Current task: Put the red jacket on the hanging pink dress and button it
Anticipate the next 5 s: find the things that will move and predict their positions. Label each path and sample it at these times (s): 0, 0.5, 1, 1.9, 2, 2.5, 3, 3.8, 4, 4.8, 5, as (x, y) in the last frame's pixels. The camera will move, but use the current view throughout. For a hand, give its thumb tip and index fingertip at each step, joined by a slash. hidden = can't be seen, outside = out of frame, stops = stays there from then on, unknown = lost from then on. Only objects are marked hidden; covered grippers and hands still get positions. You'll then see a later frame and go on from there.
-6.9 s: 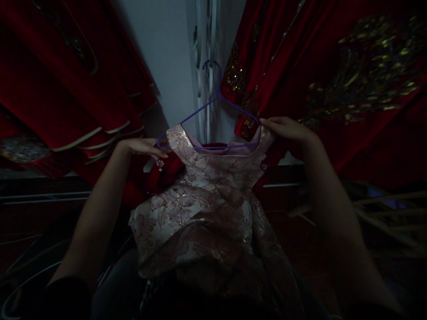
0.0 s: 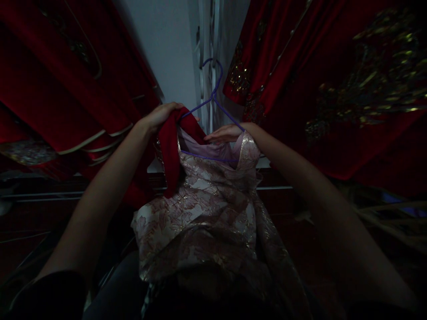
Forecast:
red jacket with beaded buttons: (173, 144) (201, 130) (210, 131) (216, 135) (216, 135) (216, 132) (213, 137) (212, 138) stops
left hand: (184, 106)/(191, 115) (182, 109)/(184, 114) (183, 116)/(183, 112) (189, 121)/(187, 115) (188, 121)/(187, 115) (188, 124)/(182, 121) (206, 156)/(208, 146) (206, 156)/(202, 151) (207, 156)/(204, 151) (213, 156)/(211, 155) (214, 156)/(211, 155)
right hand: (211, 139)/(207, 142) (223, 127)/(223, 118) (268, 123)/(265, 118) (265, 146)/(271, 138) (259, 150)/(264, 142) (259, 141)/(255, 135) (203, 152)/(204, 147) (211, 152)/(212, 145) (211, 152)/(212, 147) (216, 152)/(213, 147) (217, 152)/(214, 147)

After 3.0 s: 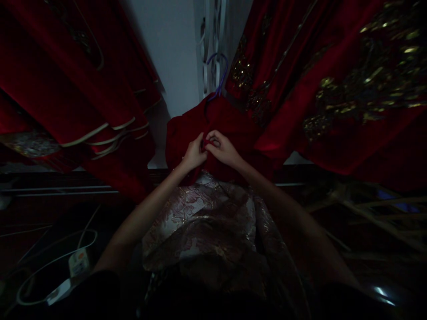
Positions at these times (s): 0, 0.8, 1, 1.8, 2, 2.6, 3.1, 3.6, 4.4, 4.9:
red jacket with beaded buttons: (217, 132) (215, 133) (215, 133) (216, 134) (216, 135) (216, 135) (216, 133) (216, 134) (216, 140) (215, 141)
left hand: (208, 151)/(210, 141) (209, 151)/(204, 146) (210, 151)/(207, 146) (216, 151)/(214, 150) (217, 150)/(214, 149) (217, 153)/(216, 151) (217, 153)/(215, 151) (216, 153)/(216, 150) (221, 158)/(218, 164) (243, 176)/(234, 159)
right hand: (207, 146)/(208, 141) (214, 146)/(215, 140) (214, 146)/(215, 142) (220, 147)/(216, 142) (221, 147)/(217, 142) (219, 150)/(218, 142) (218, 150)/(216, 142) (218, 150)/(217, 142) (234, 170)/(234, 165) (251, 160)/(246, 150)

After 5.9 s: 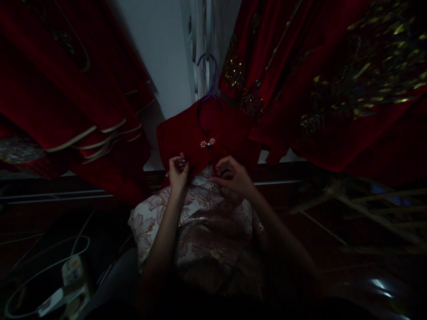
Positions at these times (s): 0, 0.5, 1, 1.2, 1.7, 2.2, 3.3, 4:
left hand: (188, 163)/(181, 159) (183, 161)/(182, 155) (183, 159)/(183, 154) (184, 159)/(184, 154) (181, 161)/(181, 157) (184, 181)/(179, 171) (193, 182)/(192, 177) (190, 180)/(189, 177)
right hand: (213, 180)/(219, 168) (186, 161)/(186, 153) (186, 159)/(185, 157) (187, 157)/(186, 156) (186, 159)/(186, 155) (209, 183)/(205, 177) (203, 178)/(208, 175) (194, 177)/(195, 177)

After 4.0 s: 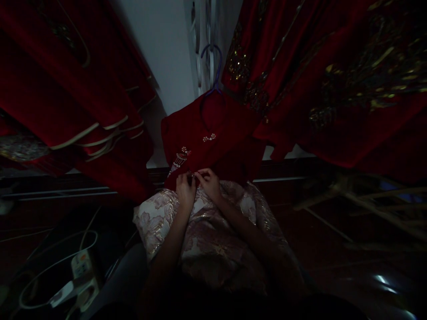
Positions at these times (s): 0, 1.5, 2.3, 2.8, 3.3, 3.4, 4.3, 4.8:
left hand: (193, 177)/(192, 174) (195, 178)/(193, 175) (194, 180)/(188, 174) (195, 178)/(192, 172) (195, 177)/(193, 175) (195, 177)/(193, 175) (194, 177)/(192, 176) (191, 169)/(194, 169)

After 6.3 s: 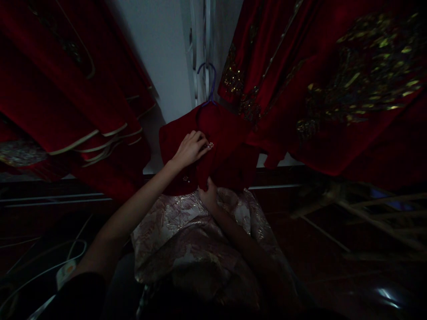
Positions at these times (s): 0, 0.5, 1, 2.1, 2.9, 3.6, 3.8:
red jacket with beaded buttons: (210, 149) (211, 149) (208, 150) (211, 134) (164, 178) stops
pink brocade dress: (202, 236) (202, 236) (202, 236) (202, 236) (200, 218) stops
left hand: (210, 150)/(209, 145) (207, 145)/(211, 144) (198, 141)/(203, 132) (168, 141)/(170, 146) (176, 133)/(171, 120) (171, 151)/(165, 156) (190, 150)/(188, 153)
right hand: (200, 187)/(201, 179) (195, 170)/(203, 160) (198, 132)/(209, 122) (246, 132)/(249, 122) (255, 127)/(253, 127) (263, 143)/(262, 143) (261, 156)/(261, 156)

